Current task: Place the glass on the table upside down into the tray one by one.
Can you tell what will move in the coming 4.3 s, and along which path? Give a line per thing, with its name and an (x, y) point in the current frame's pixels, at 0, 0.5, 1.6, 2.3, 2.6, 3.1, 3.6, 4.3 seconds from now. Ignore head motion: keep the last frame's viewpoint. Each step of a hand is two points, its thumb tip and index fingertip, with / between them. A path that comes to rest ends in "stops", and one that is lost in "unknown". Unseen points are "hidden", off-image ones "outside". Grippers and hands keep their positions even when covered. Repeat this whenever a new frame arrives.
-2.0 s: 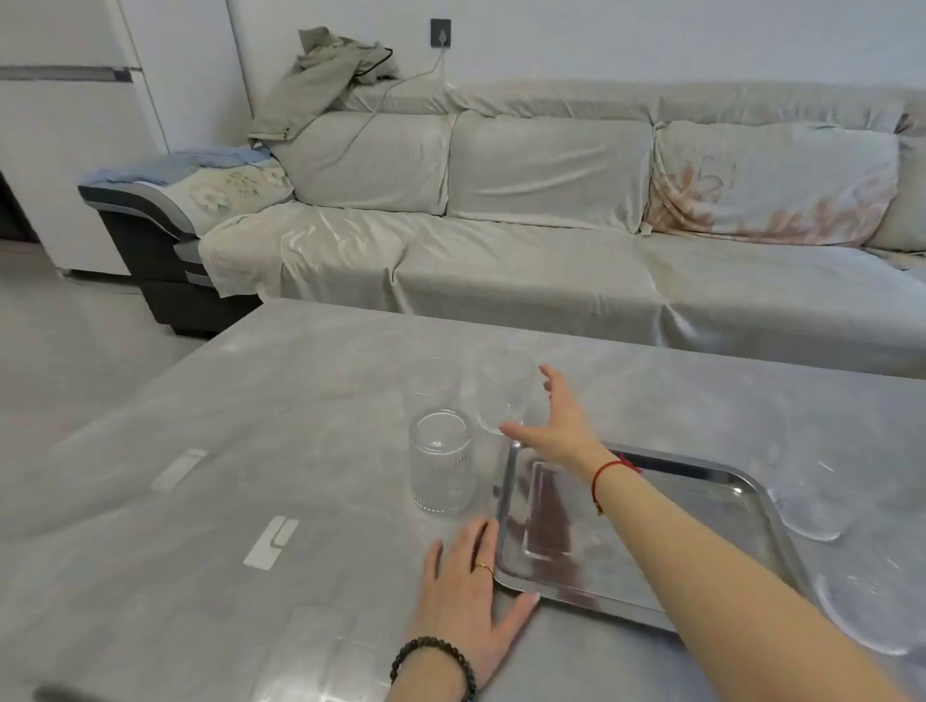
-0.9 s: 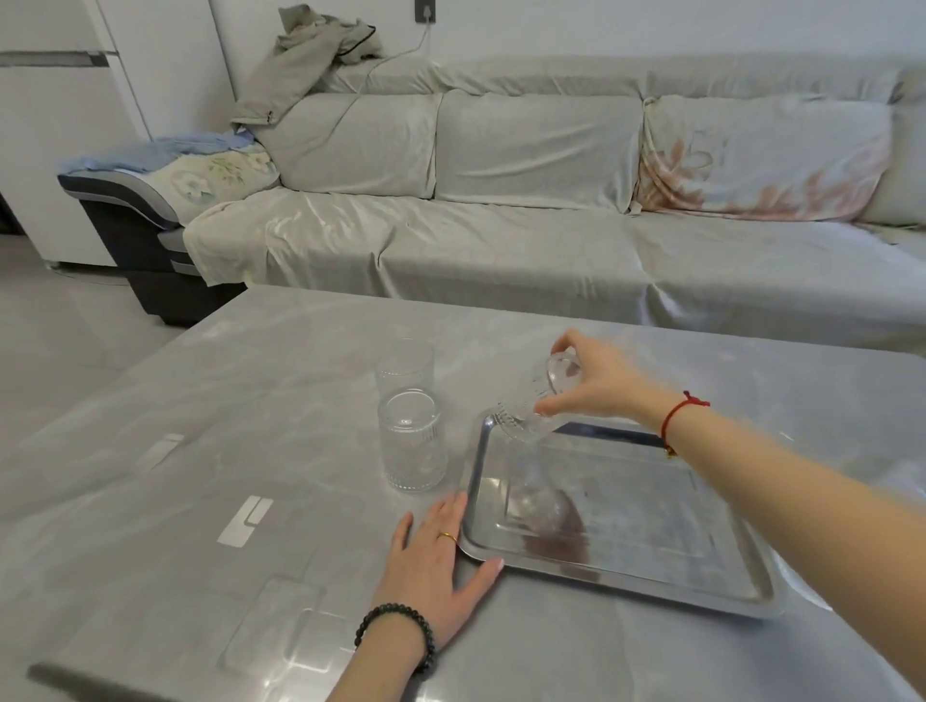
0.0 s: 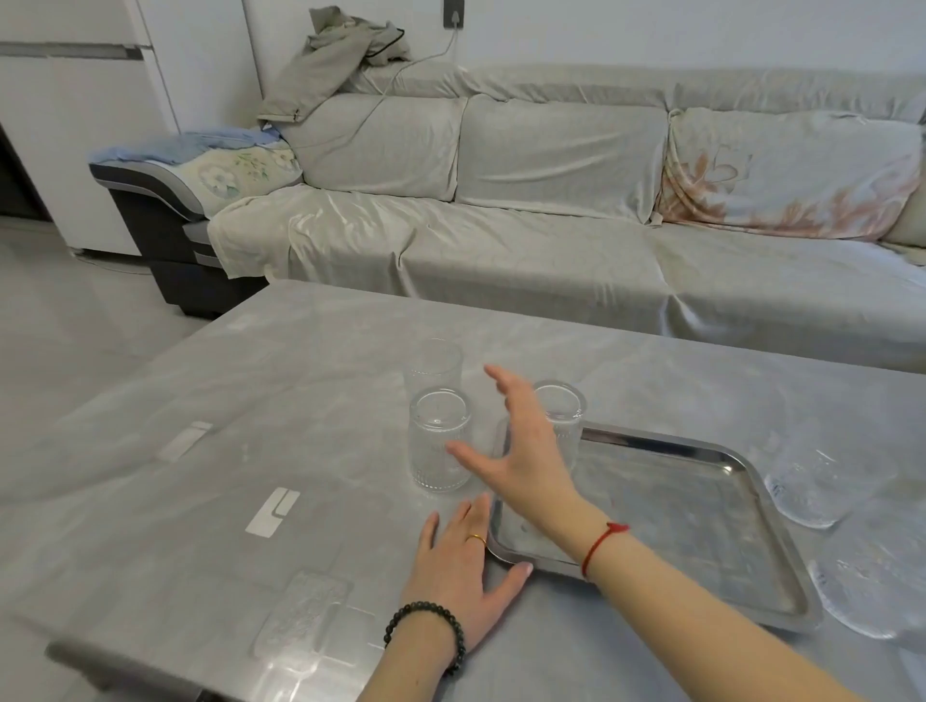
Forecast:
clear ribbed drinking glass: (440, 439) (441, 438) (623, 446) stops
clear ribbed drinking glass: (433, 369) (433, 369) (433, 369) (433, 369) (440, 380) (487, 434) (773, 508) (726, 456)
left hand: (529, 557)/(492, 488) (525, 559)/(501, 496) (517, 542)/(479, 477) (457, 416)/(381, 372) (468, 382)/(407, 332) (449, 400)/(466, 417) (662, 481)/(654, 462) (719, 516)/(668, 445)
right hand: (445, 444)/(483, 366) (415, 459)/(451, 409) (589, 460)/(643, 417) (642, 537)/(645, 493) (582, 530)/(576, 500) (519, 501)/(555, 450) (694, 522)/(756, 466) (686, 466)/(730, 422)

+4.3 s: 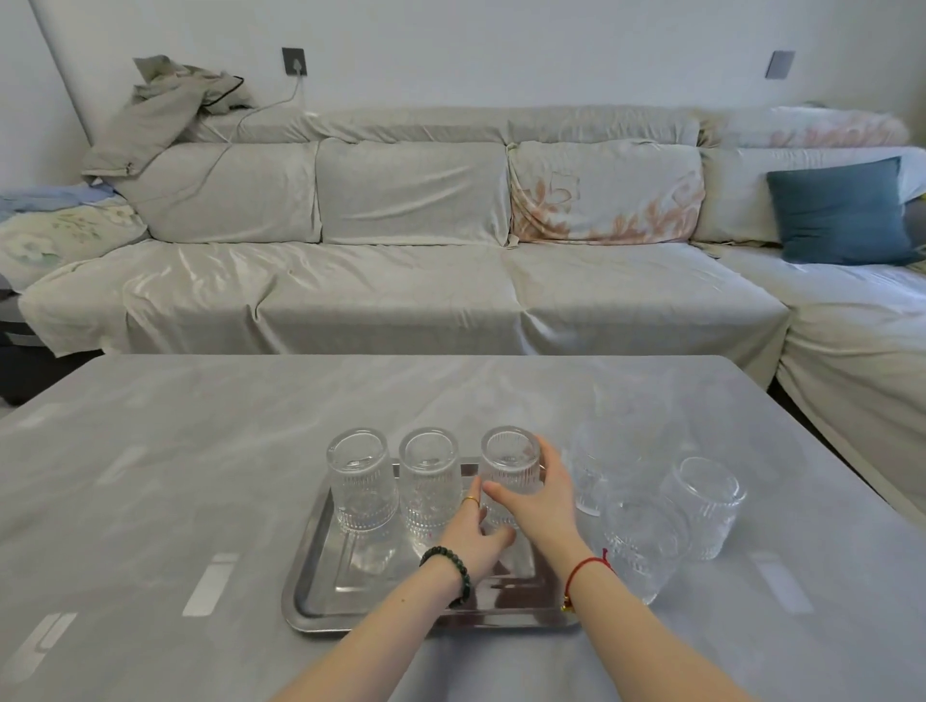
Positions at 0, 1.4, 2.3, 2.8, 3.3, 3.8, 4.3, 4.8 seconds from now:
clear ribbed drinking glass: (641, 547) (568, 546) (353, 553) (348, 545) stops
clear ribbed drinking glass: (602, 466) (602, 466) (602, 466) (602, 466) (602, 466) (602, 466) (606, 460) (505, 541)
left hand: (513, 528)/(475, 468) (582, 532)/(550, 522) (318, 557)/(328, 521) (312, 549)/(329, 515) (314, 573)/(303, 552) (609, 486)/(564, 437) (645, 485)/(580, 426) (479, 526)/(495, 566)
right hand: (481, 487)/(520, 436) (554, 606)/(576, 494) (317, 582)/(371, 497) (327, 574)/(378, 502) (521, 518)/(552, 484) (584, 493)/(637, 455) (592, 497)/(625, 447) (477, 581)/(538, 509)

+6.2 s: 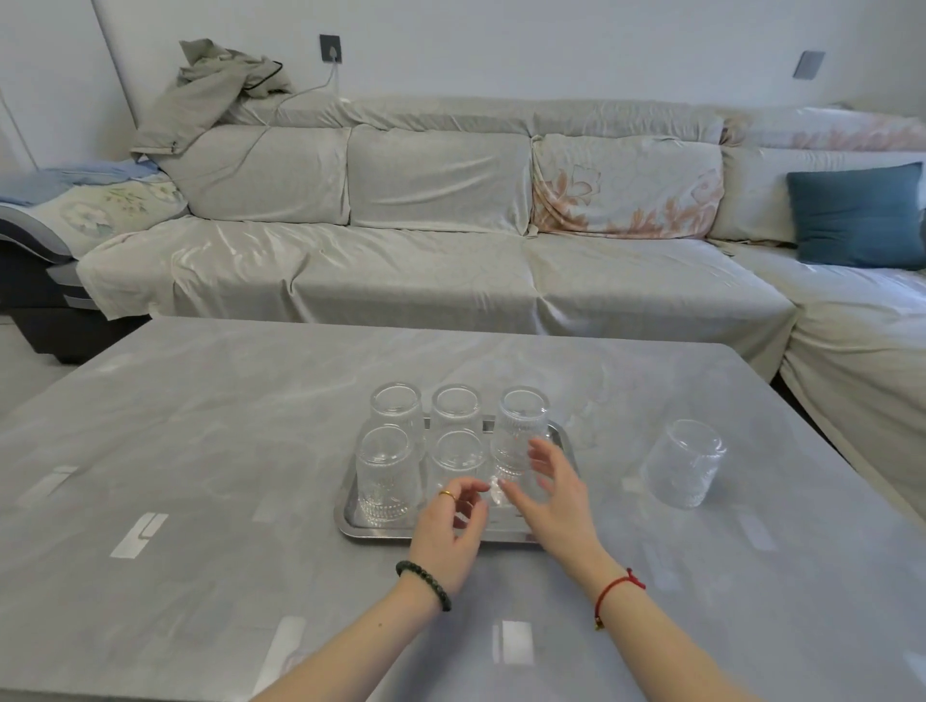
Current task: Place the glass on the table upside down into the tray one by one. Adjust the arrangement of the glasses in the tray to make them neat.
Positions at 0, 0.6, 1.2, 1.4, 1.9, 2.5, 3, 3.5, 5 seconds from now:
clear ribbed drinking glass: (683, 463) (688, 453) (598, 445) (547, 462) (524, 478) stops
left hand: (485, 498)/(492, 490) (691, 483)/(660, 425) (592, 479)/(568, 415) (533, 493)/(517, 433) (397, 486)/(415, 461) (400, 480)/(359, 428) (405, 468)/(368, 420) (404, 468)/(369, 422) (411, 416)/(376, 379)
right hand: (497, 483)/(521, 441) (664, 476)/(707, 435) (573, 462)/(616, 419) (522, 479)/(561, 430) (500, 486)/(542, 441) (503, 488)/(546, 433) (452, 461)/(463, 400) (439, 472)/(467, 415) (505, 414)/(533, 378)

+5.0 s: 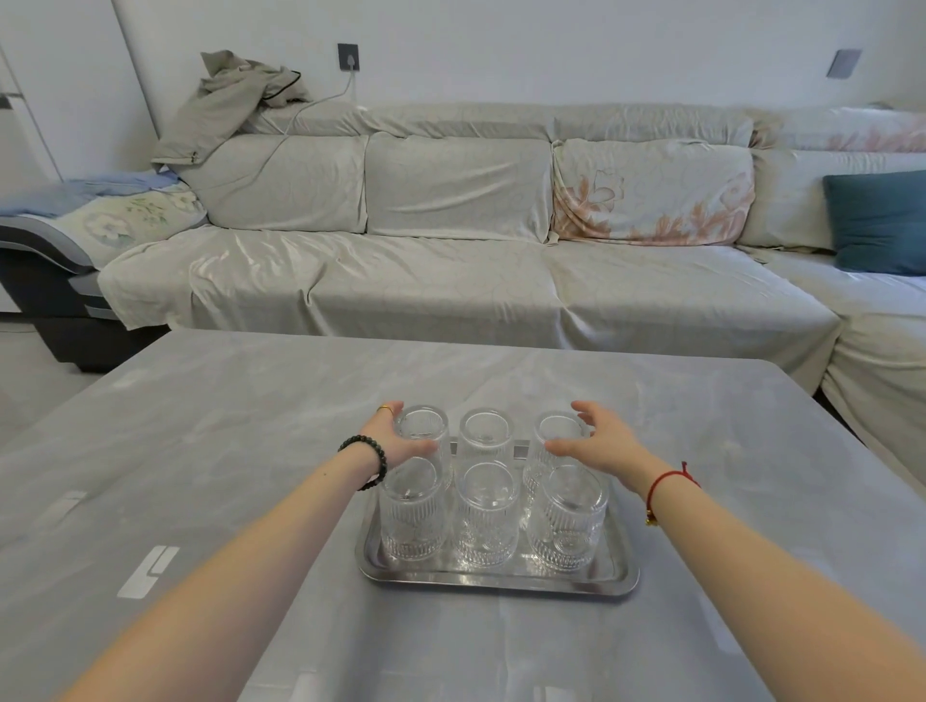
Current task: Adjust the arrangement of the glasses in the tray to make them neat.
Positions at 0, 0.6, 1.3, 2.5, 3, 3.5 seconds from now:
left hand: (439, 445)/(400, 402) (441, 442)/(404, 406) (417, 480)/(379, 435) (426, 561)/(396, 476) (406, 594)/(350, 510) (386, 597)/(352, 524)
right hand: (542, 444)/(570, 402) (494, 443)/(503, 386) (544, 430)/(558, 394) (482, 604)/(478, 533) (565, 579)/(628, 505) (584, 587)/(622, 535)

